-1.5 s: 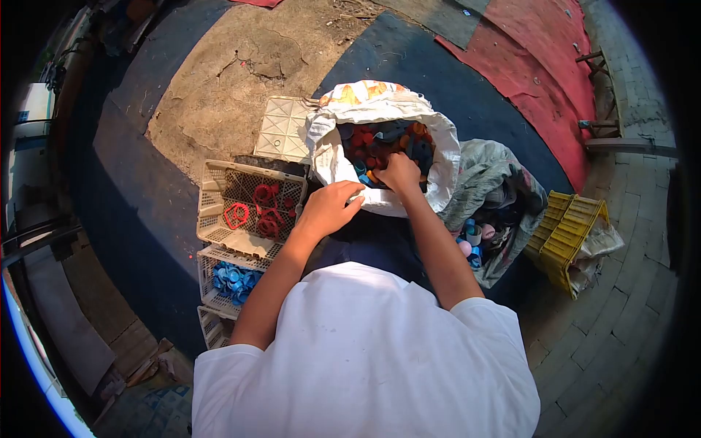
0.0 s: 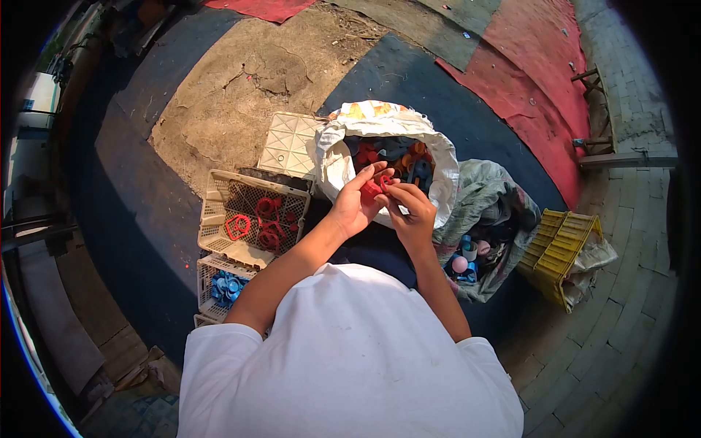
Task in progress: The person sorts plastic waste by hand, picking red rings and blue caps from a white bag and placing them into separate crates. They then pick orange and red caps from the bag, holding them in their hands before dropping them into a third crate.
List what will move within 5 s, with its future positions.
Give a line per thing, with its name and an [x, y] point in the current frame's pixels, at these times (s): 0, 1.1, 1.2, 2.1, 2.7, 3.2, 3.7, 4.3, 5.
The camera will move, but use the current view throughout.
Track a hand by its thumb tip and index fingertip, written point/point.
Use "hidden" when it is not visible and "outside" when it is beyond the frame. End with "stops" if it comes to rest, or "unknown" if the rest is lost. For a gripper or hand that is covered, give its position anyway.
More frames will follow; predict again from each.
large red bottle cap: [372, 188] [341, 202] [342, 202] [332, 202] [312, 205] [307, 204] [309, 203] stops
red cap with white top: hidden hidden hidden [340, 193] [319, 196] [314, 195] [315, 193] stops
left hand: [367, 167]/[384, 164] [330, 177]/[346, 181] [331, 176]/[347, 180] [323, 174]/[340, 168] [301, 180]/[319, 171] [296, 180]/[312, 170] [296, 177]/[313, 167] [297, 175]/[314, 164] [299, 174]/[317, 162]
right hand: [380, 200]/[386, 188] [383, 182]/[387, 174] [383, 181]/[387, 175] [348, 194]/[353, 188] [364, 174]/[367, 160] [391, 179]/[397, 165] [372, 175]/[380, 167] [372, 171]/[381, 164] [380, 177]/[383, 163]

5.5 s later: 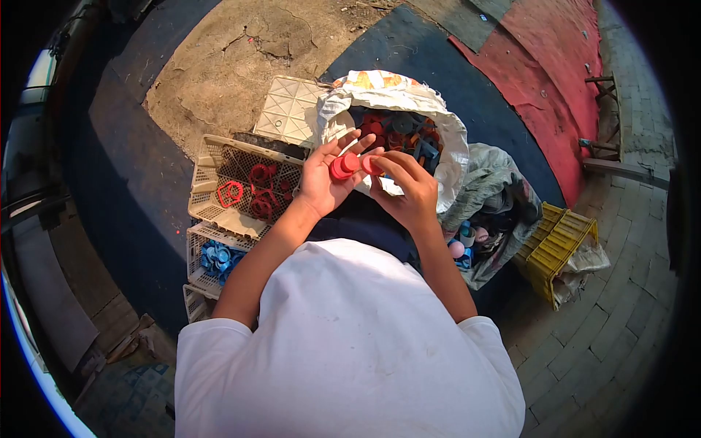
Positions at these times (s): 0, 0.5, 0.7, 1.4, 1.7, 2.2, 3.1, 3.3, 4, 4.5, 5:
large red bottle cap: [340, 170] [338, 171] [335, 170] [328, 174] [322, 177] [313, 184] [318, 179] [325, 178] [316, 175] [315, 175] [327, 176]
red bottle cap: [372, 164] [373, 162] [369, 160] [345, 166] [339, 170] [327, 175] [336, 173] [342, 174] [333, 169] [331, 168] [345, 170]
red bottle cap: hidden hidden hidden hidden hidden hidden [354, 157] [350, 157] [339, 150] [337, 149] [352, 152]
left hand: [331, 138]/[357, 131] [332, 140]/[352, 135] [327, 141]/[349, 134] [318, 145]/[343, 137] [311, 149]/[335, 140] [302, 158]/[322, 147] [315, 153]/[332, 141] [321, 153]/[340, 141] [313, 148]/[333, 135] [310, 148]/[330, 135] [326, 149]/[347, 136]
right hand: [376, 178]/[377, 160] [375, 179]/[377, 141] [369, 177]/[372, 143] [380, 155]/[380, 145] [393, 157]/[395, 152] [375, 142]/[383, 141] [362, 154]/[357, 164] [353, 154]/[360, 159] [398, 157]/[402, 155] [403, 163]/[408, 157] [404, 152]/[405, 153]

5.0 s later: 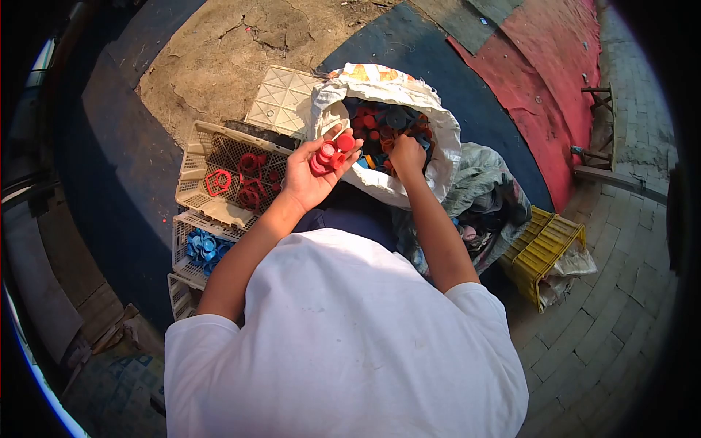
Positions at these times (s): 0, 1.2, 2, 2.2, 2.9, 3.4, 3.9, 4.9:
red bottle cap: [345, 142] [335, 142] [311, 142] [309, 141] [259, 189] [233, 199] hidden hidden
red bottle cap: hidden [392, 147] [295, 186] [299, 188] [266, 228] [240, 224] [227, 219] hidden
left hand: [319, 138]/[341, 126] [309, 140]/[328, 127] [277, 143]/[301, 130] [274, 145]/[297, 130] [223, 210]/[233, 184] [205, 219]/[212, 199] [201, 218]/[208, 201] [217, 210]/[226, 200]
right hand: [396, 147]/[397, 147] [388, 150]/[395, 153] [298, 190]/[299, 170] [318, 172]/[321, 151] [271, 173]/[251, 168] [237, 185]/[230, 184] [224, 190]/[221, 194] [264, 194]/[270, 188]

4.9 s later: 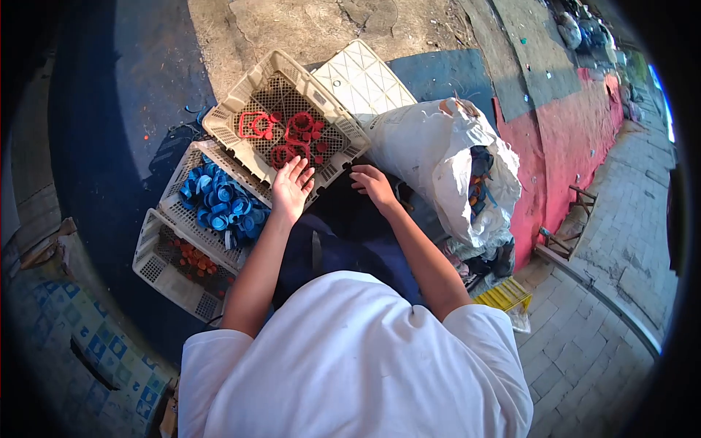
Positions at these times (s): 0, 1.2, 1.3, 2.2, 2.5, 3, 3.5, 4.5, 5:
red bottle cap: hidden hidden hidden hidden hidden [487, 195] [500, 201] [494, 198] [478, 180]
left hand: [285, 165]/[299, 158] [486, 187]/[488, 183] [486, 187]/[489, 183] [487, 161]/[496, 164] [498, 160]/[506, 167] [497, 174]/[498, 173] [504, 180]/[506, 190] [499, 179]/[507, 182] [480, 158]/[492, 159]
right hand: [354, 174]/[353, 169] [481, 196]/[479, 192] [472, 182]/[472, 176] [457, 163]/[453, 157] [468, 178]/[469, 173] [484, 200]/[483, 197] [498, 215]/[507, 208] [497, 215]/[500, 208] [467, 162]/[466, 155]

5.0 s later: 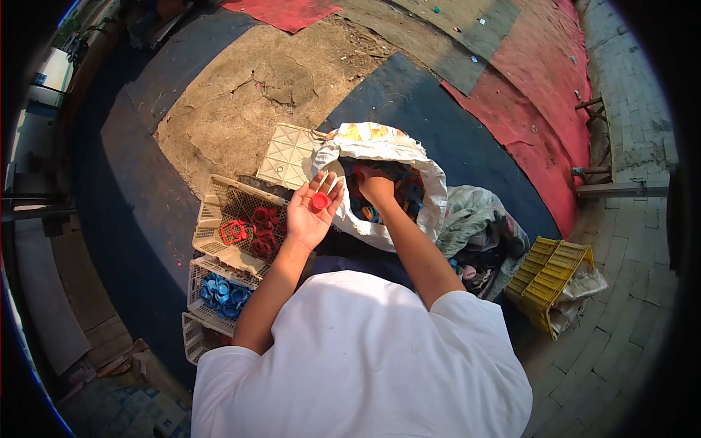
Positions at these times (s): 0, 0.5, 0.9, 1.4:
red bottle cap: [320, 201] [316, 195] [327, 183] [341, 193]
red bottle cap: hidden hidden [373, 174] [345, 187]
left hand: [307, 184]/[321, 175] [304, 177]/[319, 169] [316, 165]/[333, 159] [333, 165]/[352, 164]
right hand: [362, 178]/[362, 172] [357, 174]/[356, 171] [381, 176]/[376, 179] [347, 209]/[349, 198]

